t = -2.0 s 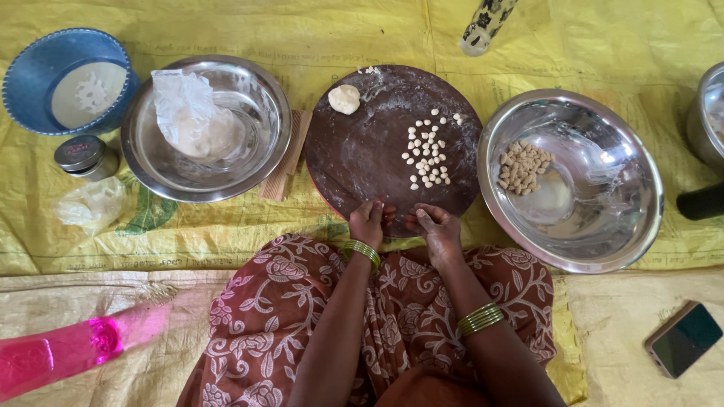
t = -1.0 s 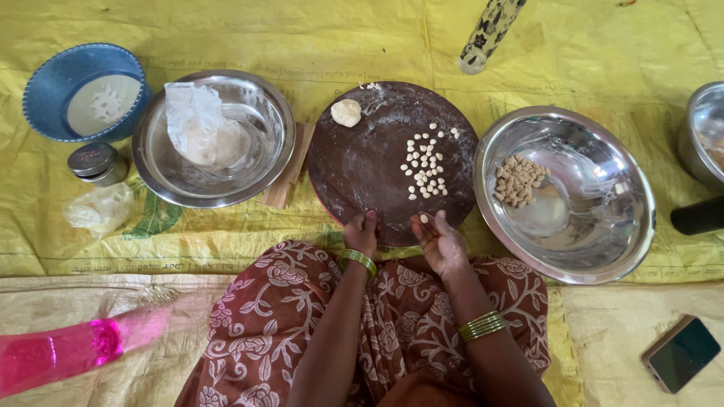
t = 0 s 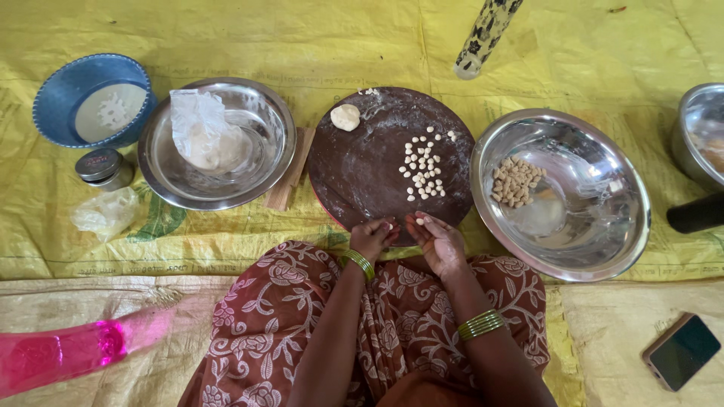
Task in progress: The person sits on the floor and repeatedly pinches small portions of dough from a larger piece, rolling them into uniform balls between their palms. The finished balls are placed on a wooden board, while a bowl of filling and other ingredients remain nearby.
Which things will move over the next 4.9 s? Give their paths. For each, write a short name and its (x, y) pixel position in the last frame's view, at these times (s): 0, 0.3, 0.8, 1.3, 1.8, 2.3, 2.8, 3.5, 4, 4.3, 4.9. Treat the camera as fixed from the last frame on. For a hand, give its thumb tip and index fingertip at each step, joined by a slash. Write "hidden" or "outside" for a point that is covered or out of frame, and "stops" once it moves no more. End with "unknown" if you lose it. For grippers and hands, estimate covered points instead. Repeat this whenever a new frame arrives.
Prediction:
cluster of small pale dough balls: (423, 167) (423, 167) (423, 167) (423, 167) (423, 167) (423, 167) (422, 153) (417, 136) (406, 130) (410, 132) (416, 125)
small pale dough ball: (420, 220) (423, 220) (419, 219) (417, 213) (409, 204) (413, 199) hidden hidden hidden hidden hidden
small pale dough ball: (390, 226) (391, 226) (389, 222) (385, 218) (394, 203) (402, 188) hidden hidden hidden hidden hidden
left hand: (389, 224)/(394, 221) (393, 226)/(394, 221) (390, 221)/(393, 218) (387, 215)/(392, 217) (387, 204)/(387, 196) (352, 212)/(359, 179) (358, 215)/(358, 188) (347, 227)/(356, 192) (364, 226)/(359, 190) (365, 241)/(362, 194) (380, 251)/(362, 193)
right hand: (424, 220)/(420, 215) (423, 221)/(423, 215) (420, 219)/(419, 213) (421, 215)/(416, 213) (408, 214)/(403, 205) (412, 207)/(447, 180) (389, 178)/(435, 151) (399, 143)/(426, 116) (394, 135)/(408, 119) (411, 128)/(425, 112) (393, 160)/(417, 128)

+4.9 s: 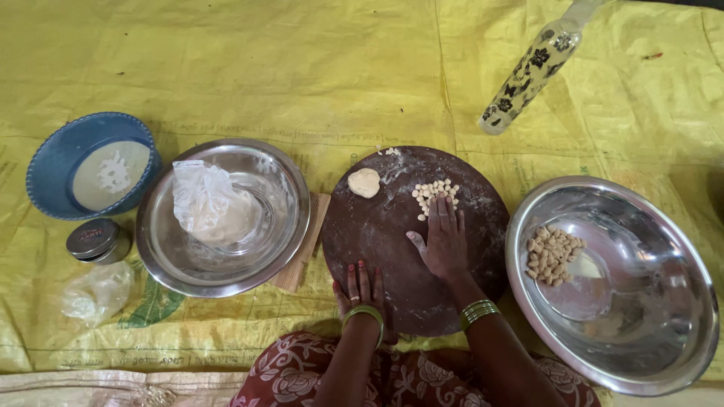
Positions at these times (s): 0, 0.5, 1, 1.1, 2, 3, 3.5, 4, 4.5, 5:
ridged wooden paddle: (304, 245) (304, 245) (304, 245) (304, 245) (304, 245) (304, 245) (304, 245) (304, 245) (304, 235) (361, 274)
cluster of small pale dough balls: (436, 196) (434, 192) (430, 186) (431, 187) (423, 194) (421, 191) (434, 199) stops
left hand: (394, 344)/(374, 270) (390, 351)/(369, 276) (385, 336)/(369, 271) (386, 334)/(369, 266) (374, 329)/(369, 269) (390, 339)/(369, 267) (376, 323)/(370, 276) (399, 306)/(373, 267) (300, 286)/(265, 268) (390, 327)/(382, 336)
right hand: (409, 233)/(436, 199) (399, 214)/(417, 182) (392, 226)/(409, 188) (390, 231)/(406, 192) (407, 211)/(444, 189) (413, 205)/(446, 182) (428, 221)/(466, 207) (416, 287)/(438, 259) (418, 298)/(433, 272) (429, 296)/(444, 270)

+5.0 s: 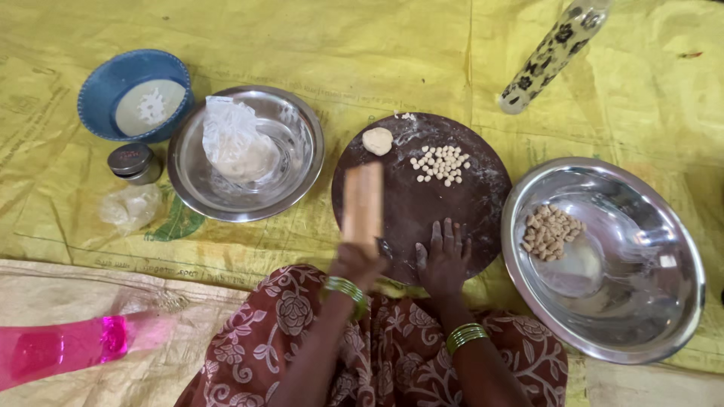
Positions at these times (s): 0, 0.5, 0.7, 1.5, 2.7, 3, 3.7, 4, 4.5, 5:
ridged wooden paddle: (362, 209) (432, 250) (433, 256) (438, 249) (416, 263) (416, 256) (406, 248) (400, 261) (391, 282) (377, 281)
left hand: (381, 261)/(373, 269) (425, 299)/(403, 290) (395, 295)/(387, 290) (226, 345)/(228, 345) (227, 372)/(247, 339) (245, 355)/(261, 337) (403, 303)/(370, 285) (405, 319)/(371, 280) (391, 307)/(373, 312) (379, 307)/(374, 303)
right hand: (422, 246)/(439, 225) (437, 263)/(437, 251) (445, 266)/(442, 257) (448, 259)/(448, 250) (427, 270)/(425, 259) (429, 260)/(427, 254) (410, 267)/(407, 254) (429, 261)/(417, 260) (447, 247)/(435, 252) (417, 184)/(414, 185)

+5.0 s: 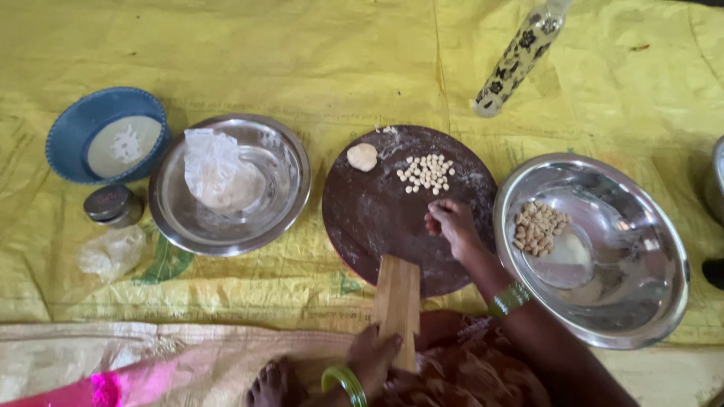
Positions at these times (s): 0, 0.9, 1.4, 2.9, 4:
ridged wooden paddle: (397, 308) (412, 304) (423, 302) (410, 280) (416, 284)
small pale dough ball: (433, 207) (462, 222) (458, 268) (443, 255) (421, 263)
left hand: (400, 335)/(393, 330) (411, 332)/(402, 332) (422, 324)/(414, 331) (391, 286)/(410, 302) (403, 303)/(409, 321)
right hand: (432, 206)/(429, 207) (461, 223)/(454, 224) (458, 268)/(455, 261) (447, 255)/(443, 248) (420, 264)/(427, 251)

